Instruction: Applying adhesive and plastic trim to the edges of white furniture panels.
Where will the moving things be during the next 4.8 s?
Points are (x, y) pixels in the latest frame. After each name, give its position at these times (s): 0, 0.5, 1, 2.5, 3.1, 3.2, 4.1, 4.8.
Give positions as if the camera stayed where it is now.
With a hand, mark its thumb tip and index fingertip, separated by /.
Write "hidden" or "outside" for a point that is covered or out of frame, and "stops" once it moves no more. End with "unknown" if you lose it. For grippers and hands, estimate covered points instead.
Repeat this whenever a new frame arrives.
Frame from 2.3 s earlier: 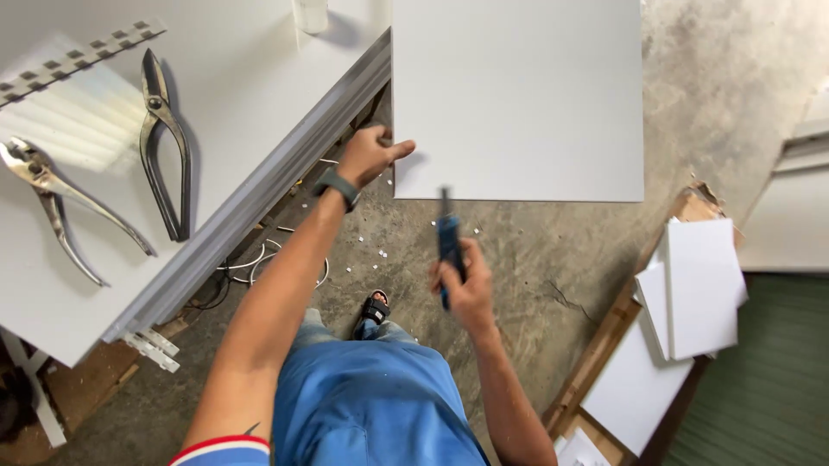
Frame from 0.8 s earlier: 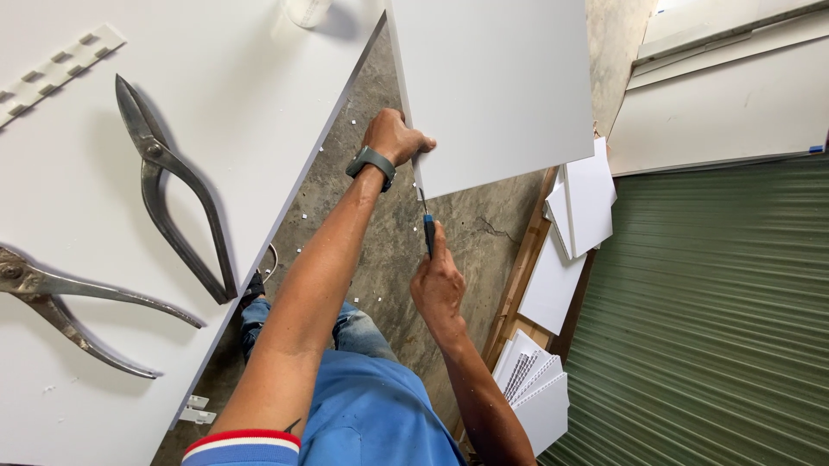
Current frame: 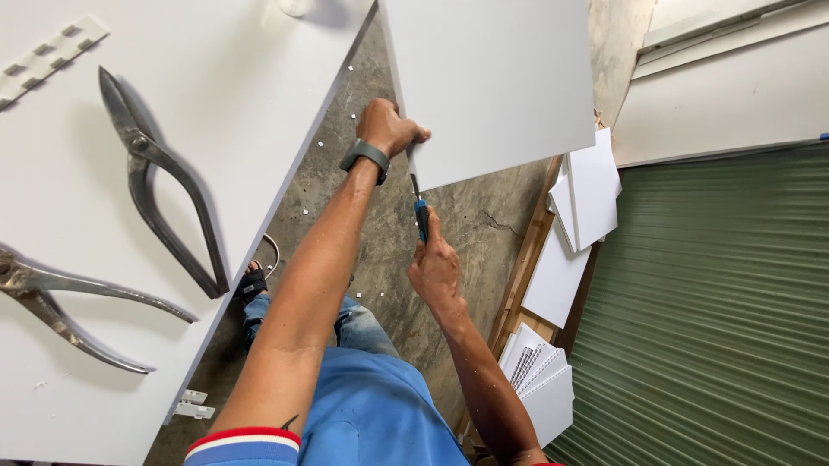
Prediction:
blue and black utility knife: (422, 217) (393, 250) (427, 243) (432, 214) (424, 217) (426, 217) (425, 213) (409, 253)
long glossy white panel: (492, 80) (498, 87) (496, 81) (503, 86) (504, 98) (507, 100) (505, 99) (517, 101)
right hand: (420, 244)/(434, 206) (397, 272)/(401, 239) (425, 260)/(441, 234) (429, 222)/(435, 228) (417, 213)/(416, 219) (421, 209)/(417, 220) (422, 224)/(425, 225) (406, 259)/(414, 259)

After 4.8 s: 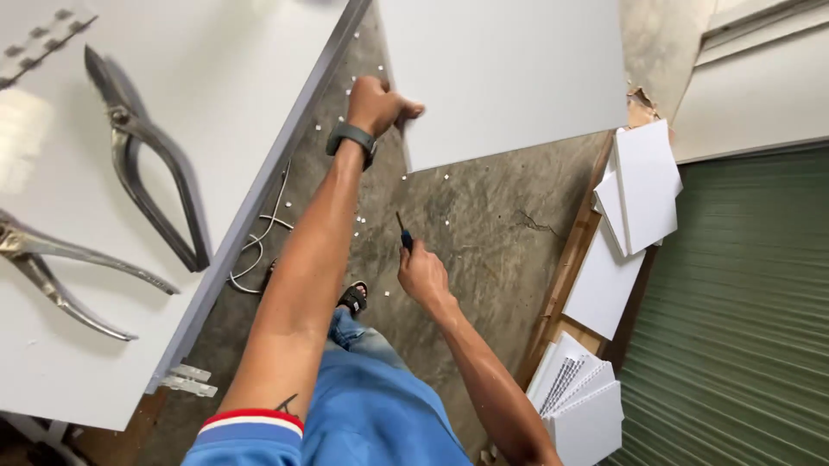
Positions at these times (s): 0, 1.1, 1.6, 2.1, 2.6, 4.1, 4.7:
blue and black utility knife: (407, 239) (402, 222) (419, 200) (409, 188) (409, 190) (407, 187) (400, 196)
long glossy white panel: (505, 74) (508, 68) (499, 64) (495, 64) (493, 61) (494, 67) (494, 70)
left hand: (419, 100)/(409, 103) (416, 104)/(408, 103) (416, 106)/(408, 104) (411, 106)/(404, 103) (407, 105)/(400, 103) (404, 105)/(397, 104) (411, 117)/(416, 64)
right hand: (403, 245)/(412, 246) (399, 237)/(408, 238) (414, 212)/(423, 213) (404, 200)/(417, 199) (402, 204)/(412, 203) (395, 198)/(404, 200) (391, 209)/(397, 209)

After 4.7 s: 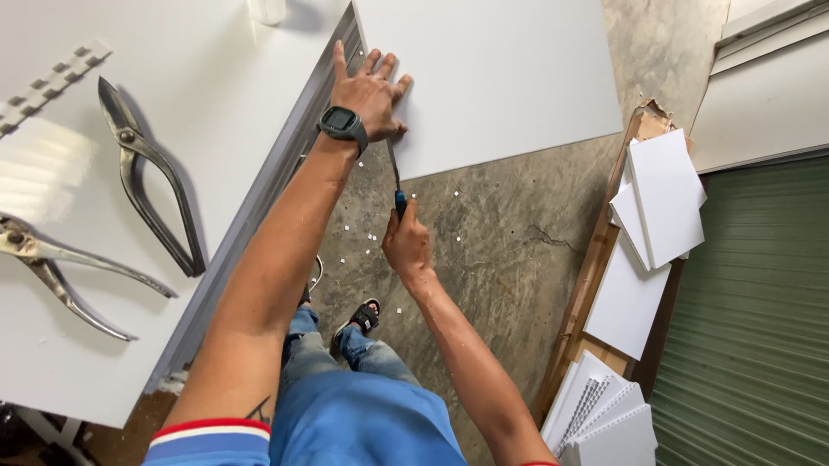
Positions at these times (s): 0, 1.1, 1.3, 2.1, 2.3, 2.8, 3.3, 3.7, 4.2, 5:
blue and black utility knife: (400, 205) (422, 215) (429, 227) (502, 88) (493, 66) (488, 33) (486, 42) stops
small translucent glue bottle: (267, 10) (267, 10) (267, 10) (267, 10) (267, 10) (267, 10) (267, 10) outside (470, 102) (460, 110)
long glossy white panel: (492, 75) (501, 65) (504, 66) (506, 22) (506, 22) (506, 22) outside outside outside outside
left hand: (407, 125)/(410, 74) (420, 118)/(423, 81) (421, 121)/(425, 86) (412, 159)/(408, 138) (410, 156)/(403, 148) (404, 180)/(399, 177) (419, 165)/(396, 174) (427, 158)/(405, 165) (427, 158)/(407, 168) (432, 158)/(400, 167)
right hand: (394, 217)/(401, 218) (415, 223)/(422, 216) (427, 235)/(436, 231) (492, 101)/(506, 73) (488, 77)/(497, 47) (480, 51)/(490, 12) (315, 44)/outside (285, 1)/outside (489, 117)/(462, 88) (475, 112)/(452, 104)

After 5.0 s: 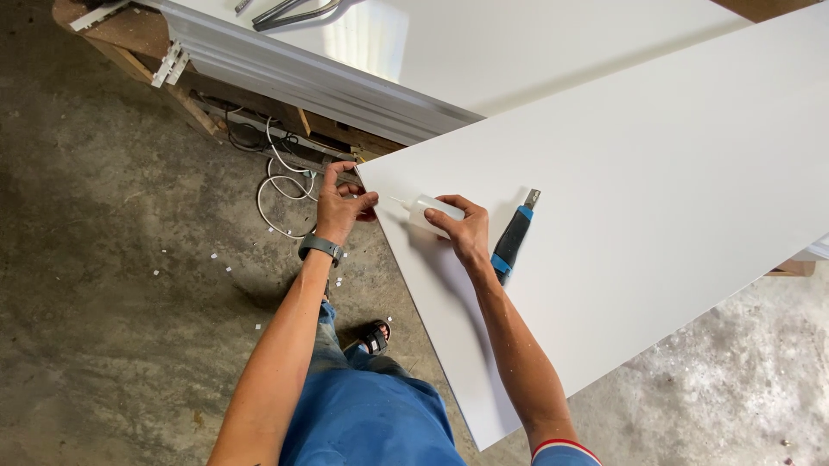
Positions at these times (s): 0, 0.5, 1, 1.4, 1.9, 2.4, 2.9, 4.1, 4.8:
small translucent glue bottle: (434, 215) (436, 212) (435, 211) (434, 208) (435, 207) (435, 205) (435, 205) (476, 125) (494, 46)
long glossy white panel: (589, 207) (594, 208) (597, 207) (601, 204) (601, 204) (603, 203) (605, 204) (612, 202) (600, 194)
left hand: (377, 196)/(358, 165) (377, 195)/(357, 165) (376, 194)/(357, 165) (376, 193)/(357, 165) (377, 193)/(356, 164) (376, 192)/(357, 162) (378, 195)/(359, 163) (399, 210)/(361, 165) (401, 218)/(358, 170)
right hand: (427, 213)/(435, 203) (431, 205)/(434, 201) (430, 200)/(432, 201) (431, 198)/(432, 199) (432, 196)/(432, 198) (432, 193)/(433, 197) (433, 192)/(432, 197) (453, 134)/(476, 119) (468, 60)/(516, 45)

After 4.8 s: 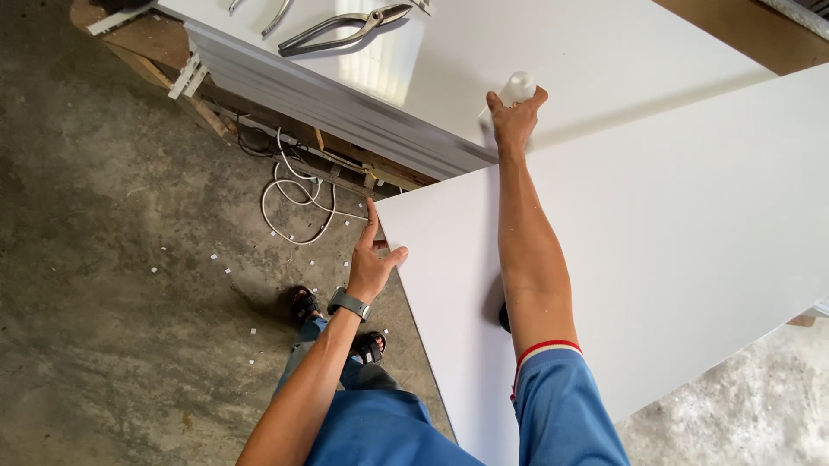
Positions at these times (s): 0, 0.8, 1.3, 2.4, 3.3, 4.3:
blue and black utility knife: (504, 315) (504, 315) (530, 292) (326, 229) (360, 406) outside
small translucent glue bottle: (517, 91) (518, 121) stops
long glossy white panel: (609, 246) (617, 257) (572, 303) (572, 303) (572, 303) (626, 289)
left hand: (407, 249)/(369, 198) (402, 247)/(372, 193) (378, 221)/(395, 199) (325, 224)/(306, 243) (333, 310)/(347, 290) (455, 389)/(443, 376)
right hand: (489, 98)/(538, 88) (508, 293)/(558, 277) (519, 281)/(559, 273) (347, 249)/(371, 248) (374, 389)/(378, 368) outside

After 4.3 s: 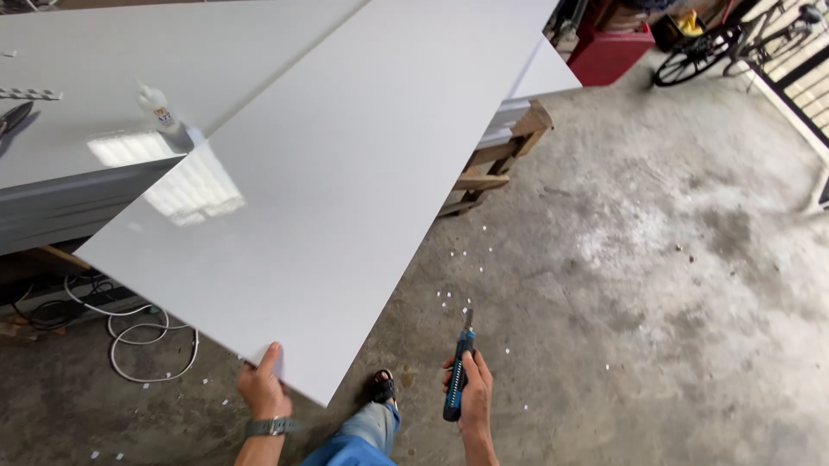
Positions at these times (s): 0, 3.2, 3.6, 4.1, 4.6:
blue and black utility knife: (460, 368) (501, 109) stops
long glossy white panel: (337, 175) (319, 195) (309, 196) (291, 236) (315, 245)
left hand: (275, 348)/(267, 348) outside outside (230, 458)/(224, 446) outside
right hand: (470, 353)/(458, 353) (386, 233)/(371, 239) (376, 229)/(363, 232) (391, 235)/(382, 235) (415, 263)/(402, 263)

